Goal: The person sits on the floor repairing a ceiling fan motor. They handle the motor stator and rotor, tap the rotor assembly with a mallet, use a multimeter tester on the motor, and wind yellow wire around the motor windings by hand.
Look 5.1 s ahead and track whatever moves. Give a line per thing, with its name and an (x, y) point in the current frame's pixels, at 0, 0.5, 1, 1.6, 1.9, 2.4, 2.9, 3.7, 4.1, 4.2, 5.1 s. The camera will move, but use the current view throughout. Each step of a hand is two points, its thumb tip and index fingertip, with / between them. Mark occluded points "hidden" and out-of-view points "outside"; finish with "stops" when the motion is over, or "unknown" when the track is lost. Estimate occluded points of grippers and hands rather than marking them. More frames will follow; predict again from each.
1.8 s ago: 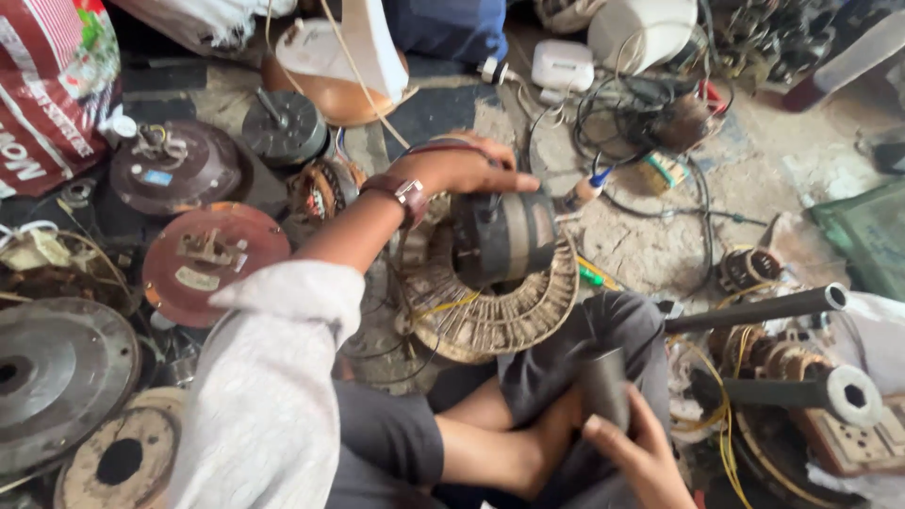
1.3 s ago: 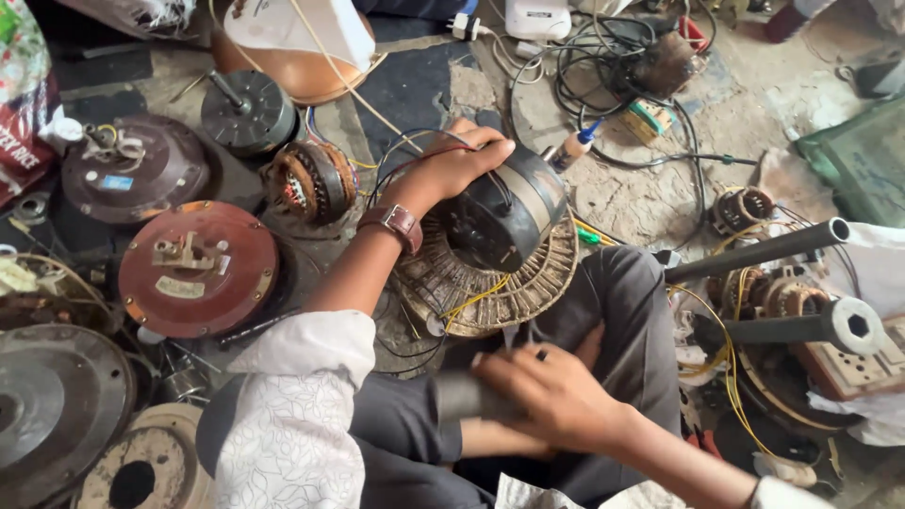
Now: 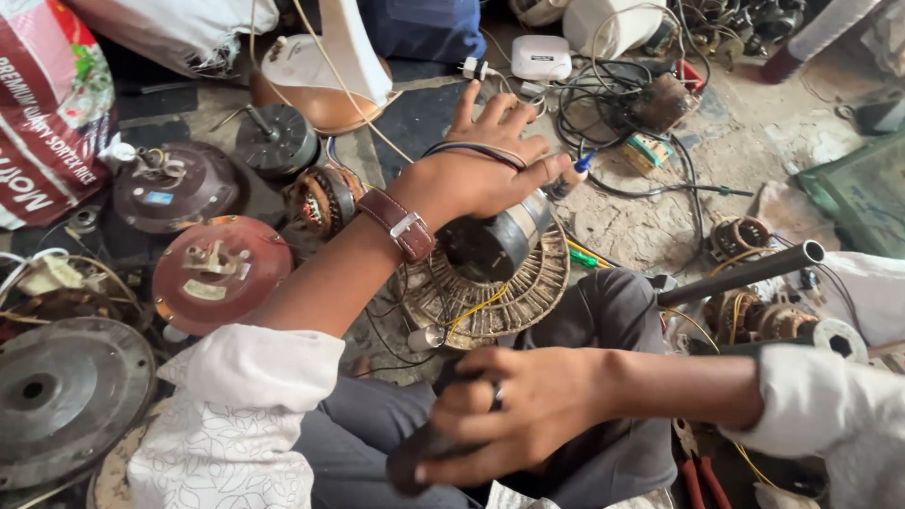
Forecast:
black fan motor with lead wires: (495, 235) (497, 232) (501, 233) (488, 233) (477, 235) (477, 233) (473, 235) (480, 233) stops
short dark metal pipe: (436, 433) (524, 490) (584, 421) hidden hidden hidden hidden hidden hidden hidden hidden
left hand: (561, 162)/(546, 145) (541, 176)/(529, 139) (493, 209)/(474, 174) (462, 197)/(476, 182) (461, 193)/(476, 180) (465, 188)/(477, 176) (470, 191)/(482, 177) (473, 190)/(484, 177) (470, 187)/(483, 176) stops
right hand: (477, 446)/(432, 458) (574, 490)/(532, 469) (566, 253)/(557, 238) (518, 207)/(511, 218) (530, 219)/(523, 205) (543, 216)/(530, 211) (520, 223)/(525, 213) (544, 200)/(537, 221) (536, 216)/(533, 204) (534, 212)/(532, 211) (543, 205)/(533, 204)

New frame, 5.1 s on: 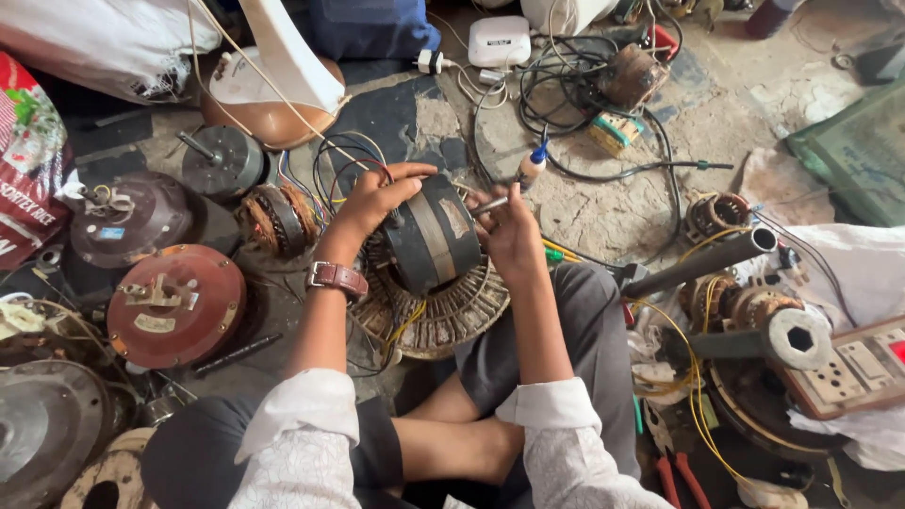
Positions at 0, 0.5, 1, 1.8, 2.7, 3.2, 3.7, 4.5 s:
left hand: (415, 186)/(433, 173) (412, 173)/(430, 172) (308, 235)/(308, 242) (313, 200)/(317, 214) unknown
right hand: (507, 198)/(499, 198) (525, 187)/(512, 214) (539, 221)/(540, 224) (494, 360)/(491, 347) (407, 333)/(396, 327) (405, 334)/(395, 330) (329, 339)/(333, 302) (189, 307)/(203, 307)

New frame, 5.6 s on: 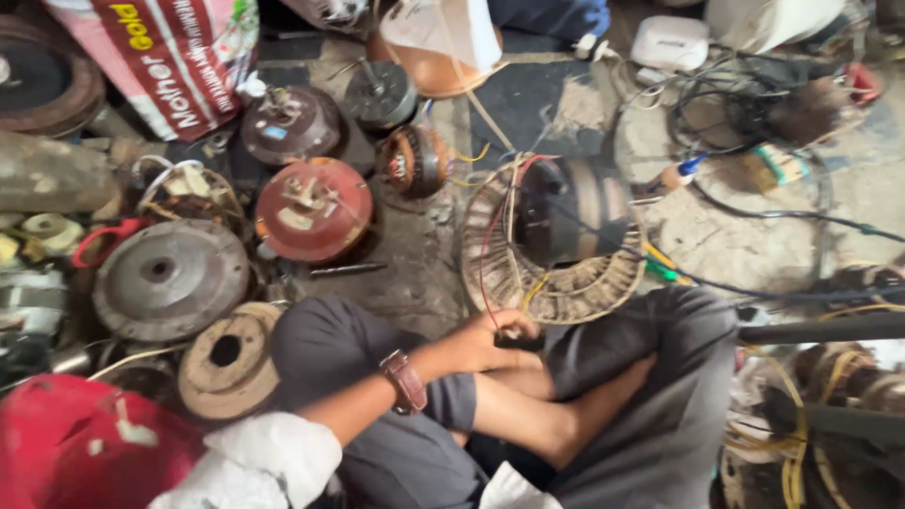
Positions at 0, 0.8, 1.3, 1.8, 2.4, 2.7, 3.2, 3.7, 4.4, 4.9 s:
yellow test wire with plug: (795, 424) (795, 424) (795, 424) (795, 424) (795, 424) (795, 424) (795, 424) (795, 424) (795, 424) (795, 468)
left hand: (528, 369)/(530, 329) (241, 109)/(235, 119) outside (335, 124)/(326, 95) (474, 333)/(478, 323) (419, 294)/(409, 293) (394, 274)/(393, 253) (467, 338)/(463, 331) (567, 319)/(561, 272) (570, 429)/(559, 420)
right hand: (762, 338)/(736, 323) outside outside/(900, 450) (571, 405)/(569, 399) (549, 333)/(546, 324) (577, 297)/(572, 288) (581, 419)/(590, 397) (684, 418)/(685, 407) (657, 406)/(656, 396) (723, 434)/(747, 413)

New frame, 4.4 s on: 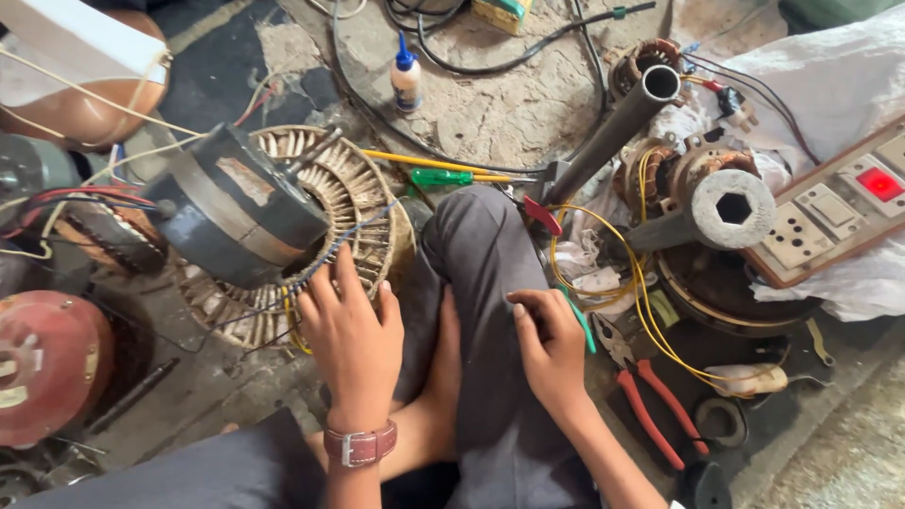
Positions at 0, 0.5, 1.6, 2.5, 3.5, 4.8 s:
yellow test wire with plug: (635, 271) (645, 295) (581, 362) (519, 314) (558, 292) (538, 326)
left hand: (383, 285)/(341, 245) (445, 390)/(431, 388) (488, 320)/(501, 308) (768, 439)/(765, 438) (461, 156)/(472, 157) unknown
right hand: (520, 307)/(515, 297) (594, 288)/(599, 258) (467, 399)/(470, 380) (449, 417)/(444, 395) (709, 83)/(736, 82) outside

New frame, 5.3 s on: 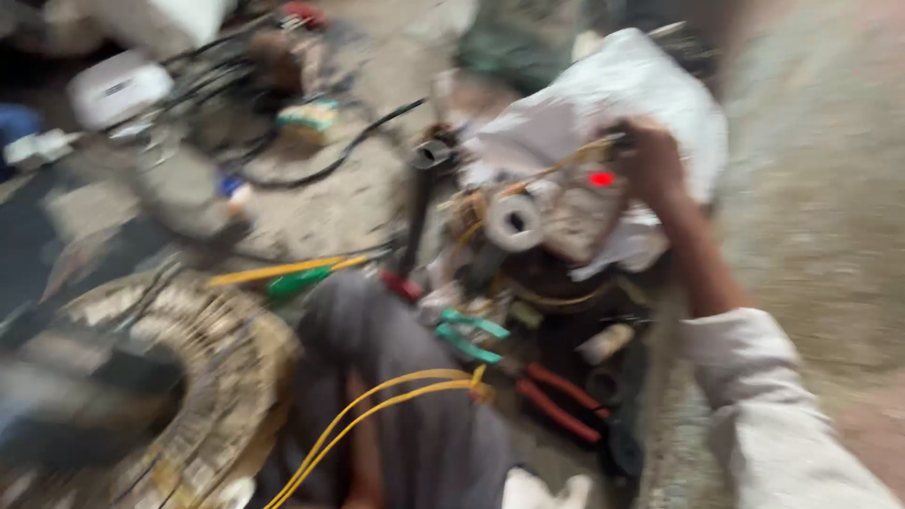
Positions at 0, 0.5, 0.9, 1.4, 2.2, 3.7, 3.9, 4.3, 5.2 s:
yellow test wire with plug: (431, 382) (450, 472) outside (448, 436) (444, 445) (437, 441) stops
right hand: (617, 145)/(618, 131) (607, 151)/(624, 117) (347, 465)/(334, 478) (384, 303)/(383, 299) (389, 323)/(387, 316) (371, 325)/(371, 319) stops

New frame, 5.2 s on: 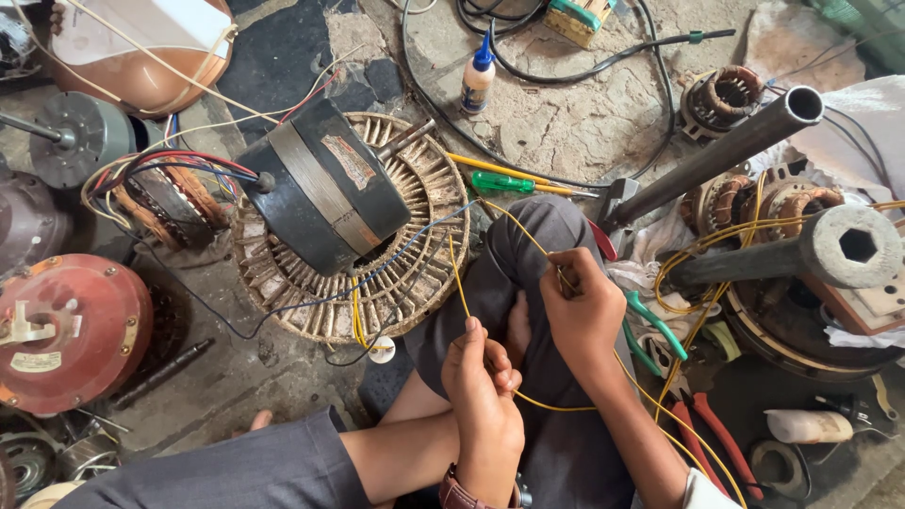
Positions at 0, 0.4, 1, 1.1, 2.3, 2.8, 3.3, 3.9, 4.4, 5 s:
yellow test wire with plug: (570, 409) (508, 350) (531, 365) (522, 366) (564, 378) (558, 444) stops
left hand: (468, 322)/(484, 340) (478, 340)/(493, 318) (413, 346)/(426, 333) (404, 351)/(417, 337) (499, 313)/(516, 306) (494, 313)/(519, 319) stops
right hand: (552, 266)/(558, 257) (515, 343)/(521, 339) (503, 153)/(487, 134) (472, 118)/(454, 102) (523, 331)/(520, 325) (552, 252)/(552, 245) (555, 263)/(556, 261) (539, 268)/(545, 263) stops

